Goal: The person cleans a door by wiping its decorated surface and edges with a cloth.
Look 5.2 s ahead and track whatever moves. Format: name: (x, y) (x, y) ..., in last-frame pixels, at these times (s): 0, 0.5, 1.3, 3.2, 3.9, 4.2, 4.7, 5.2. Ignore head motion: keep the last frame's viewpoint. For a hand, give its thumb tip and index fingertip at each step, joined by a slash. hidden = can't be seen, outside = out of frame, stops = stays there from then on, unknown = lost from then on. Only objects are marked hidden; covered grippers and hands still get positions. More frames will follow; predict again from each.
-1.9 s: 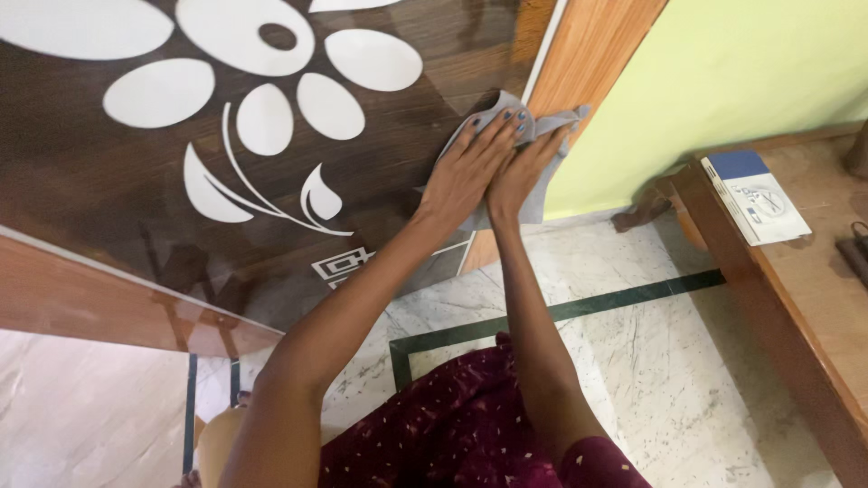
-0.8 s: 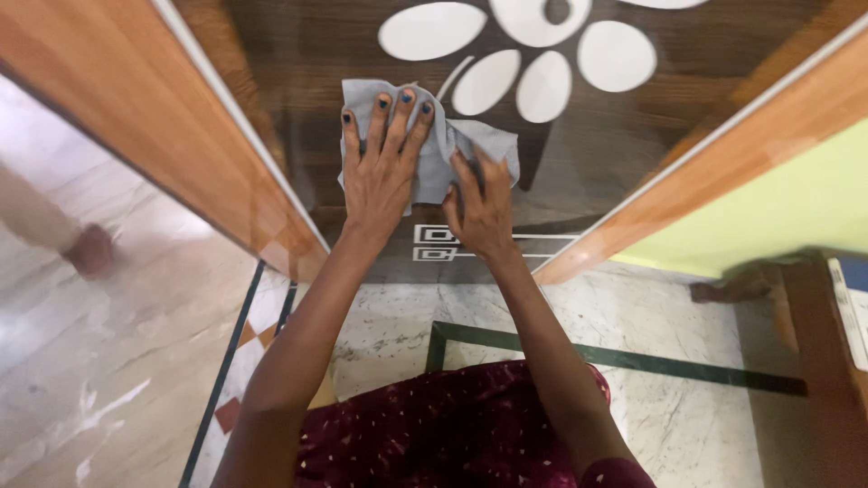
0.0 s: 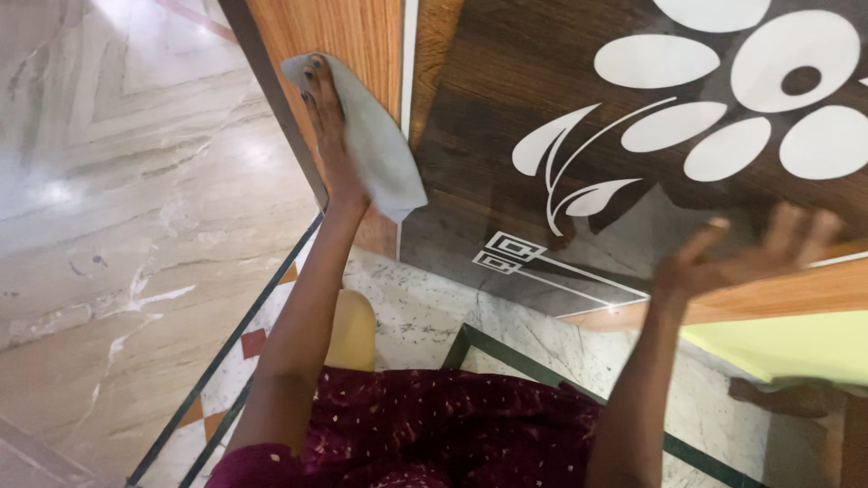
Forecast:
grey cleaning cloth: (364, 136) (356, 155) (332, 29) (743, 34) (836, 60) (670, 22) outside outside
left hand: (359, 115)/(348, 75) (371, 138)/(347, 122) (376, 20)/(345, 4) (834, 61)/outside outside unknown
right hand: (728, 223)/(782, 217) (782, 252)/(846, 272) (687, 248)/(825, 260) (681, 247)/(826, 260) (685, 250)/(831, 262) (684, 248)/(824, 264) stops

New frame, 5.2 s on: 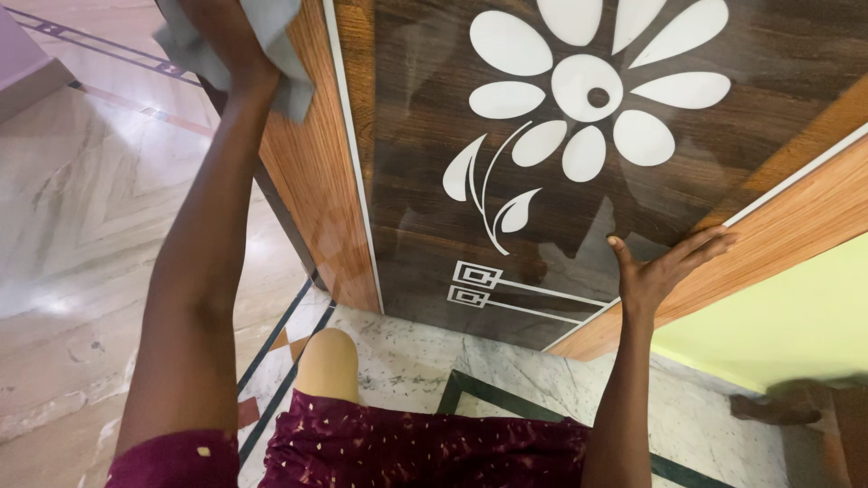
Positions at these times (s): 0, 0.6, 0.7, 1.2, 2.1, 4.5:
grey cleaning cloth: (241, 41) (345, 109) (397, 122) (536, 195) (580, 244) (735, 134)
left hand: outside (383, 100)/(357, 61) (434, 114)/(420, 71) (573, 234)/(622, 207) (525, 61)/(547, 25) (491, 33)/outside
right hand: (611, 242)/(716, 235) (608, 241)/(717, 236) (609, 239)/(720, 231) (552, 236)/(578, 198) (577, 223)/(631, 202) (847, 51)/(840, 79)

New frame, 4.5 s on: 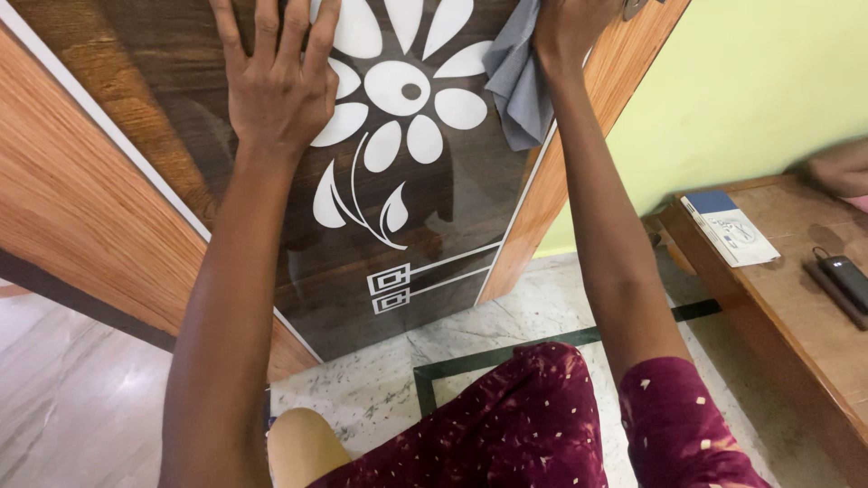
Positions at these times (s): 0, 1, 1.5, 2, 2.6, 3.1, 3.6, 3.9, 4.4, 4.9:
grey cleaning cloth: (526, 70) (606, 79) (613, 78) (621, 77) (561, 91) (524, 95) (480, 99) (553, 118) (504, 109) (420, 103)
left hand: (296, 67)/(324, 3) (294, 67)/(322, 5) (293, 69)/(323, 3) (292, 72)/(320, 6) (302, 71)/(320, 23) (305, 65)/(316, 24) (301, 63)/(313, 31) (299, 66)/(311, 40) (304, 65)/(317, 31) (313, 68)/(319, 50)
right hand: outside/(570, 4) (635, 15)/outside unknown

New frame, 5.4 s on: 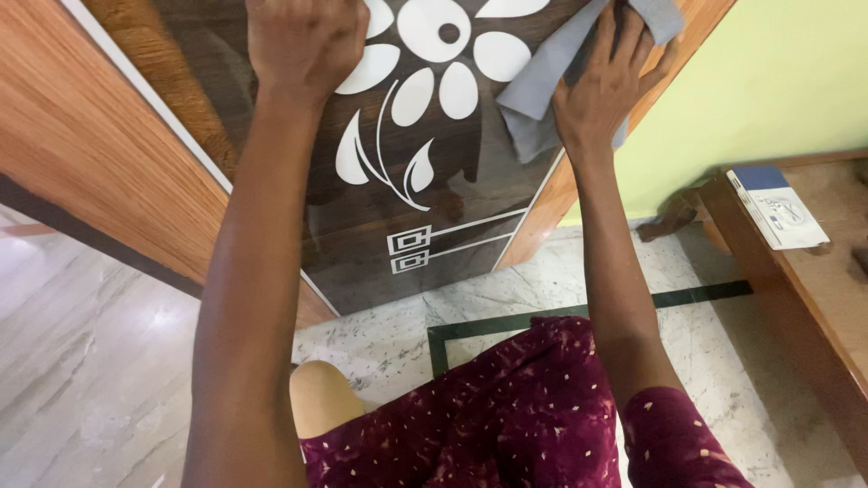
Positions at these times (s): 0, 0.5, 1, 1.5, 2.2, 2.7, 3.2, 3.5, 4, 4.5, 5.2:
grey cleaning cloth: (576, 75) (542, 62) (559, 54) (573, 48) (695, 39) (591, 48) (576, 25) (563, 6) outside (365, 26) (123, 98)
left hand: (325, 2)/(328, 24) outside outside outside (312, 1)/outside outside outside (344, 56)/outside (353, 131)/(366, 72) (363, 122)/(368, 92) (357, 113)/(367, 72)
right hand: (569, 66)/(611, 3) (512, 38)/(535, 1) unknown

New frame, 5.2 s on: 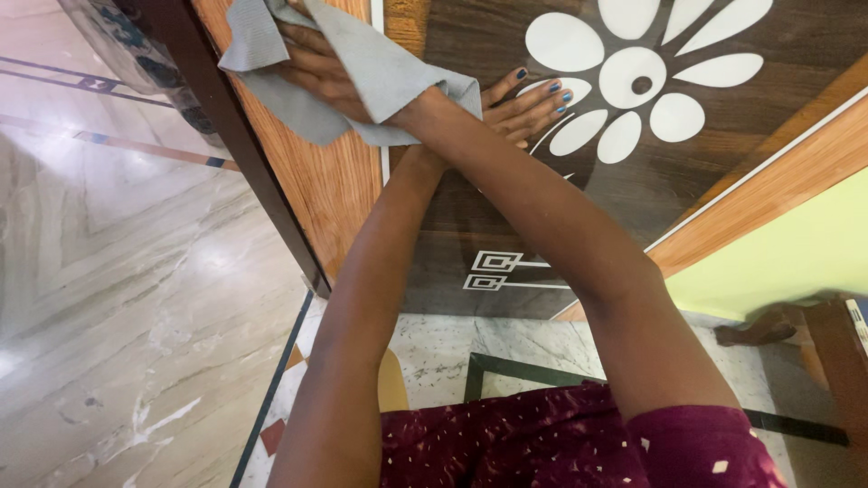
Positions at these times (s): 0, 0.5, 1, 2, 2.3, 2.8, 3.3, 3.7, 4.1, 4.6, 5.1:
grey cleaning cloth: (346, 70) (457, 56) (576, 137) (709, 227) (664, 206) (520, 212) (593, 130) (722, 152) (680, 72) (671, 69) (660, 66)
left hand: (529, 137)/(557, 104) (502, 143)/(522, 119) (518, 147)/(552, 111) (517, 147)/(552, 110) (518, 146)/(551, 109) (520, 135)/(548, 109) (501, 119)/(503, 73) (496, 114)/(486, 63) (501, 112)/(490, 67) (496, 115)/(485, 78) (493, 115)/(487, 71)
right hand: (322, 69)/(274, 58) (430, 38)/(410, 12) unknown

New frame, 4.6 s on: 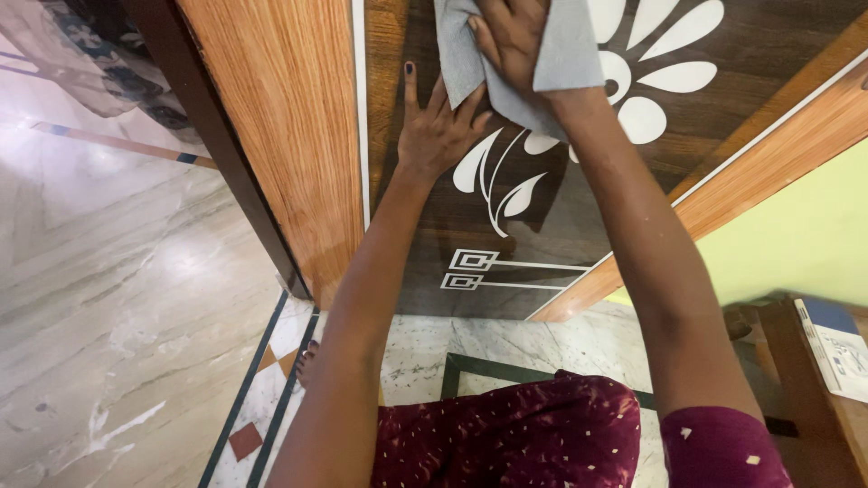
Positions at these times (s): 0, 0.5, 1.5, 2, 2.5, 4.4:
grey cleaning cloth: (662, 74) (652, 69) (683, 80) (533, 50) (530, 51) (292, 78)
left hand: (493, 114)/(483, 76) (489, 112)/(486, 68) (487, 111)/(483, 66) (556, 31)/outside (615, 14)/outside (320, 50)/(283, 29)

